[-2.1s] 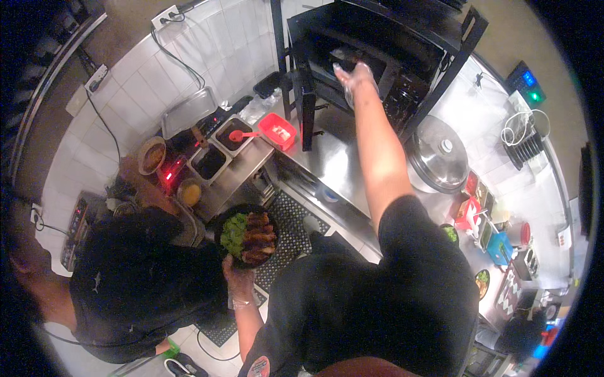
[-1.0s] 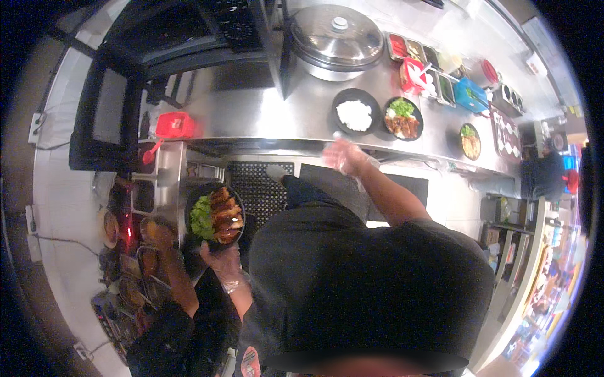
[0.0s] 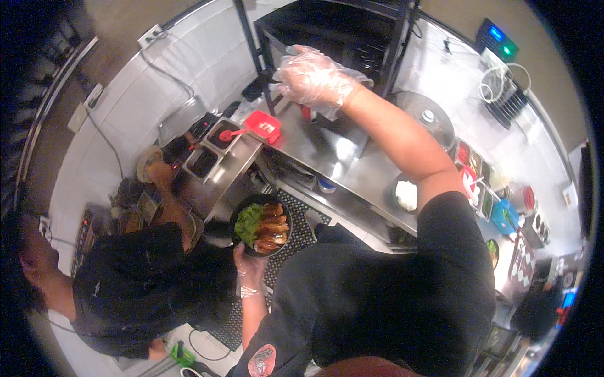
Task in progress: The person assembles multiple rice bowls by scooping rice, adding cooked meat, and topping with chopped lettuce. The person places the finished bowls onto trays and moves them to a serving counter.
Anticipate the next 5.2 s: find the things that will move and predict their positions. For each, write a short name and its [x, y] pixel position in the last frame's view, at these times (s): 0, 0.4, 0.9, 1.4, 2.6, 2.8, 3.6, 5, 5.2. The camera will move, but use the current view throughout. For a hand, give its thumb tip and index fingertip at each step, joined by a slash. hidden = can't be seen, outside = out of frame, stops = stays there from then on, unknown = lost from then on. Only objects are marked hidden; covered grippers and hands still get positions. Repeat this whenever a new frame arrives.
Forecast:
black bowl of glazed meat and lettuce: [261, 225] [274, 217] [375, 238] [462, 265] [470, 235] stops
black microwave door: [288, 71] [324, 41] [319, 37] stops
orange sauce squeeze bottle: [500, 183] [500, 183] [500, 183] [500, 183] [500, 183] [500, 183] [536, 199] [485, 244] [484, 242]
left hand: [241, 245]/[251, 226] [249, 232]/[260, 215] [348, 238]/[356, 227] [455, 240]/[456, 244] [328, 82]/[313, 77] [311, 83]/[297, 87] [360, 291]/[358, 293] [338, 273]/[336, 278] [339, 274]/[337, 278]
right hand: [282, 89]/[289, 83] [363, 80]/[356, 62] [409, 248]/[400, 234] [468, 282]/[464, 276] [505, 218]/[504, 218] [504, 190]/[510, 190] [542, 192]/[540, 183] [478, 249]/[482, 243] [476, 247]/[479, 242]

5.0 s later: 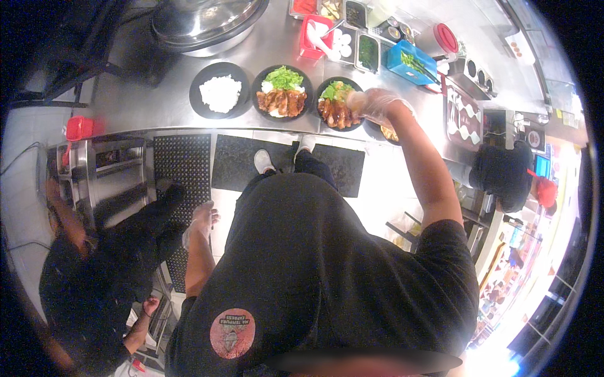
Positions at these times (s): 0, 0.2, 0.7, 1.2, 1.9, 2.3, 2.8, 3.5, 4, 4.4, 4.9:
orange sauce squeeze bottle: [373, 107] [369, 106] [341, 95] [325, 88] [300, 114] [317, 122] [334, 115] [366, 127] [362, 136] [373, 141] [380, 143]
left hand: [212, 203]/[215, 207] [212, 204]/[215, 208] [208, 208]/[211, 211] [215, 214]/[218, 216] [211, 214]/[215, 215] [211, 208]/[214, 210] [208, 202]/[212, 206] [215, 195]/[216, 199] [216, 192]/[217, 195] [216, 194]/[218, 198] [222, 188]/[223, 192]
right hand: [361, 117]/[368, 107] [355, 116]/[364, 106] [326, 100]/[335, 93] [309, 97]/[320, 84] [285, 123]/[299, 111] [305, 124]/[317, 118] [321, 118]/[334, 113] [353, 124]/[357, 118] [350, 135]/[361, 133] [362, 137]/[372, 136] [373, 140]/[381, 139]

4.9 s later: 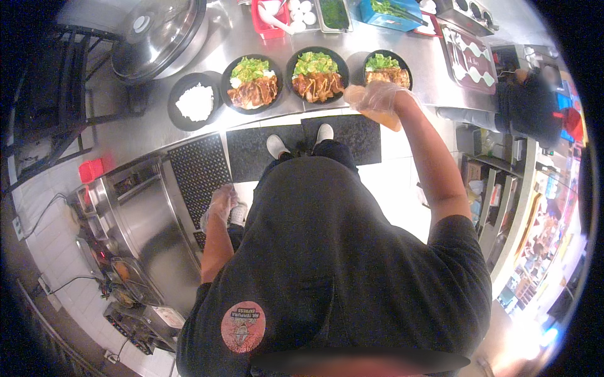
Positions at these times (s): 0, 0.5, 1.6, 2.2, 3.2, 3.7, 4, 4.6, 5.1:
orange sauce squeeze bottle: [372, 107] [407, 89] [430, 85] [412, 81] outside stops
metal-topped seasoning shaker: hidden hidden hidden hidden outside outside outside [426, 77] [421, 84]
left hand: [231, 185]/[233, 189] [240, 182]/[244, 185] [266, 181]/[266, 182] [265, 192]/[268, 193] [242, 189]/[245, 192] [285, 204]/[284, 204] [282, 199]/[283, 201] [244, 195]/[246, 198] [242, 220]/[238, 220]
right hand: [360, 105]/[373, 101] [394, 88]/[396, 84] [421, 86]/[426, 80] [402, 80]/[401, 74] outside outside outside [416, 83]/[423, 73] [420, 87]/[424, 74]

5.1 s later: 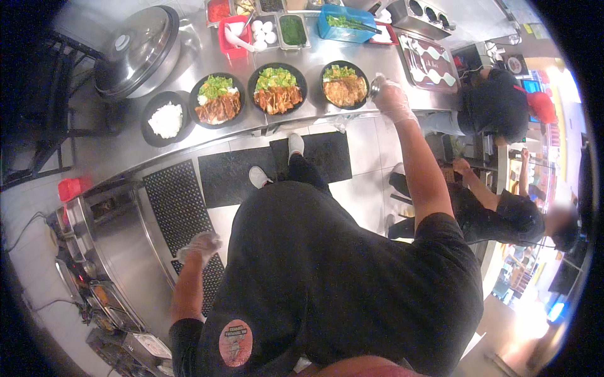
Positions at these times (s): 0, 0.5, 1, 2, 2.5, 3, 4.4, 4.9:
metal-topped seasoning shaker: [377, 89] [360, 86] [358, 71] [368, 69] [310, 86] [302, 78] [283, 63] [296, 62]
left hand: [214, 239]/[211, 241] [204, 207]/[207, 206] [218, 235]/[220, 234] [210, 225]/[214, 227] [213, 226]/[217, 227] [214, 227]/[217, 229] [215, 233]/[218, 234] [222, 235]/[226, 237]
right hand: [377, 91]/[380, 78] [358, 91]/[363, 74] [352, 79]/[362, 67] [361, 74]/[371, 66] [308, 94]/[312, 77] [297, 90]/[303, 71] [285, 74]/[284, 50] [293, 72]/[298, 46]

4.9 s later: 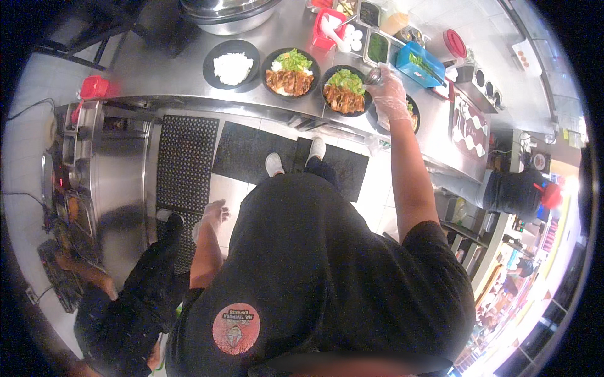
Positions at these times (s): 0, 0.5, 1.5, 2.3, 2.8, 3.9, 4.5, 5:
metal-topped seasoning shaker: [376, 77] [388, 77] [297, 67] [300, 47] [307, 46] [317, 40] [421, 57] [411, 24]
left hand: [224, 202]/[226, 206] [222, 197]/[224, 200] [226, 211]/[228, 214] [227, 221]/[230, 223] [222, 216]/[225, 218] [225, 206]/[228, 208] [243, 185]/[244, 187] [262, 191]/[264, 193]
right hand: [370, 84]/[383, 66] [374, 84]/[384, 73] [298, 82]/[296, 55] [295, 57]/[302, 28] [306, 56]/[309, 31] [315, 52]/[320, 27] [408, 58]/[416, 47] [410, 25]/[413, 24]

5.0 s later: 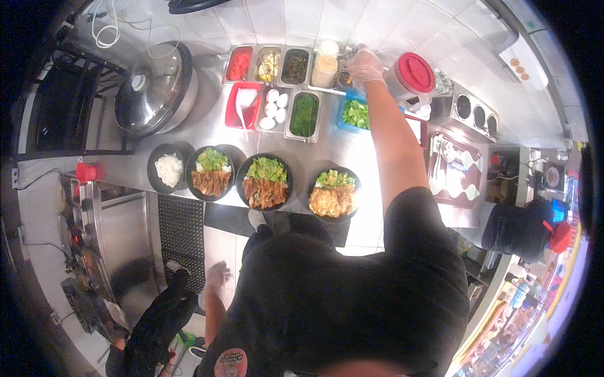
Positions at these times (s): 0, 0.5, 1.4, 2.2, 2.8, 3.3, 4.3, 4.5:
small metal tongs: [309, 133] [309, 133] [309, 133] [308, 128] [320, 115] [320, 119] [324, 133] [349, 194]
left hand: [222, 261]/[226, 261] [233, 275]/[236, 277] [237, 271]/[239, 272] [236, 267]/[238, 267] [217, 251]/[220, 251] [208, 258]/[211, 259] [198, 241]/[201, 242] [203, 251]/[205, 253]
right hand: [352, 60]/[359, 56] [355, 62]/[362, 55] [322, 75]/[337, 60] [312, 132]/[316, 131] [327, 121]/[332, 120] [328, 124]/[333, 125] [335, 149]/[340, 148] [356, 201]/[360, 200]

